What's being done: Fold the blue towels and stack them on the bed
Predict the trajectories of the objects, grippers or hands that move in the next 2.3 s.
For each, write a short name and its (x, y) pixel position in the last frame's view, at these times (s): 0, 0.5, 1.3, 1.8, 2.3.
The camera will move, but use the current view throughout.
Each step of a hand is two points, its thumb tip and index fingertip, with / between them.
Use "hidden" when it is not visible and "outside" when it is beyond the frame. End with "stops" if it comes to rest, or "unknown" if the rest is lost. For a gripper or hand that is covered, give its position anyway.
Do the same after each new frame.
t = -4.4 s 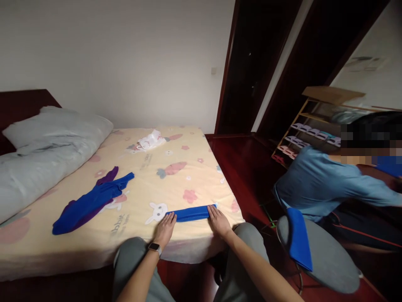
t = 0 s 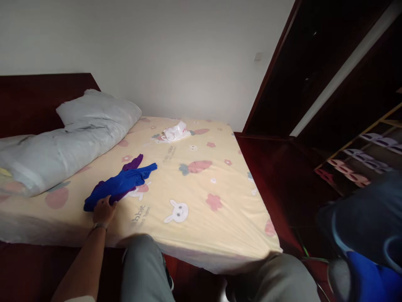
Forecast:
loose blue towel: (118, 185) (119, 184) (227, 253) outside outside
left hand: (117, 201)/(112, 197) (110, 195)/(106, 196) (227, 293)/(233, 292) outside outside

